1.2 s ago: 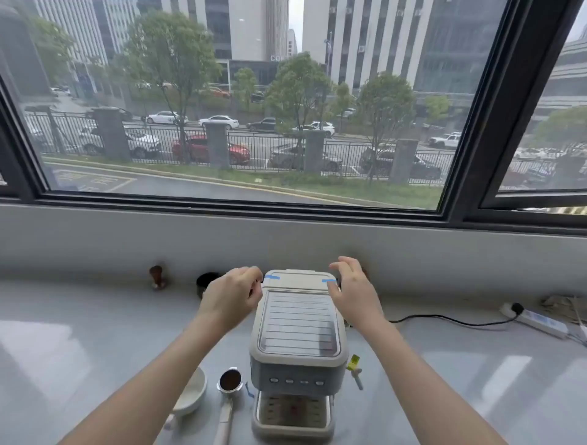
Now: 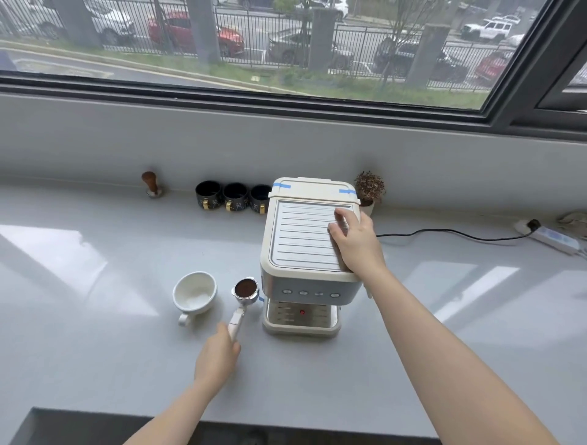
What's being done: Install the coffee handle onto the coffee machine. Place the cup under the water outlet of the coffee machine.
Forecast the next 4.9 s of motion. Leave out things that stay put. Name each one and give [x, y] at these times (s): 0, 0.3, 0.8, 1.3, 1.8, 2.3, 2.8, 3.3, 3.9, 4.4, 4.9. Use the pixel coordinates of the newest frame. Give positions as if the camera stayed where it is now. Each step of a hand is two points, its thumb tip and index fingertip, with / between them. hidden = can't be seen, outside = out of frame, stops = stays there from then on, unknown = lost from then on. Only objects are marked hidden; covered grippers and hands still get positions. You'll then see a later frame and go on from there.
portafilter with cream handle: [238, 315] [250, 330] [275, 316] [266, 303] [272, 308] [289, 315] [306, 318] [309, 319] [305, 322] stops
white ceramic cup: [194, 295] [194, 295] [194, 295] [194, 295] [194, 295] [194, 295] [194, 295] [194, 295] [194, 294] [220, 304] [299, 313]
left hand: [230, 343]/[226, 342] [233, 360]/[226, 357] [264, 330]/[257, 337] [263, 309]/[263, 307] [270, 321]/[271, 323] [289, 334]/[285, 334] [314, 334]/[310, 347] [317, 331]/[316, 347] [184, 317]/[188, 323] [202, 326]/[210, 331] [278, 318]/[284, 328]
right hand: [334, 221]/[337, 209] [334, 221]/[337, 209] [334, 220]/[338, 209] [334, 221]/[338, 209] [334, 221]/[339, 209] [334, 223]/[339, 208] [346, 223]/[344, 206] [347, 225]/[349, 209] [353, 228]/[348, 217] stops

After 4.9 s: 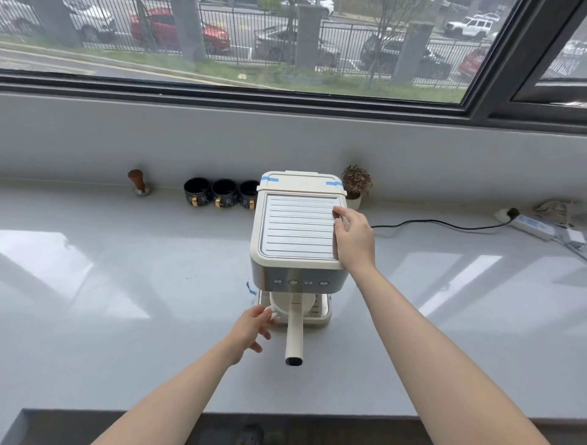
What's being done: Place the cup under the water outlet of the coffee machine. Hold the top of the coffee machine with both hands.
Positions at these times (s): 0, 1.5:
left hand: [270, 310]/[275, 319] [280, 292]/[268, 248]
right hand: [340, 219]/[335, 208] [308, 282]/[338, 250]

